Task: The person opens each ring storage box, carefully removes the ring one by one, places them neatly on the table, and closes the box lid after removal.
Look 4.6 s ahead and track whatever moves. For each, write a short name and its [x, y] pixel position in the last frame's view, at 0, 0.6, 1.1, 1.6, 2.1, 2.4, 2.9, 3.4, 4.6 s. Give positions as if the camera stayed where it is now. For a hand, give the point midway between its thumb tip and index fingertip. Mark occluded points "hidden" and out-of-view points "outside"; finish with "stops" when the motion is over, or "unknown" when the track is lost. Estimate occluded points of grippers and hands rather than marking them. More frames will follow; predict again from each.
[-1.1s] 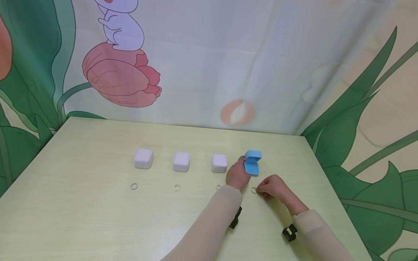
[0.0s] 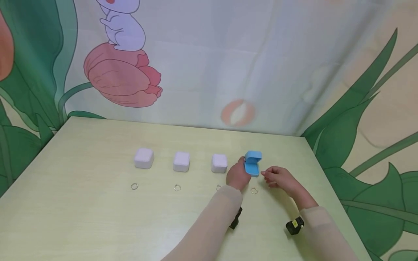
right hand: [251, 170] [252, 151] [249, 150] [247, 150] [248, 151] [248, 151] [247, 153] [247, 156] [248, 159]

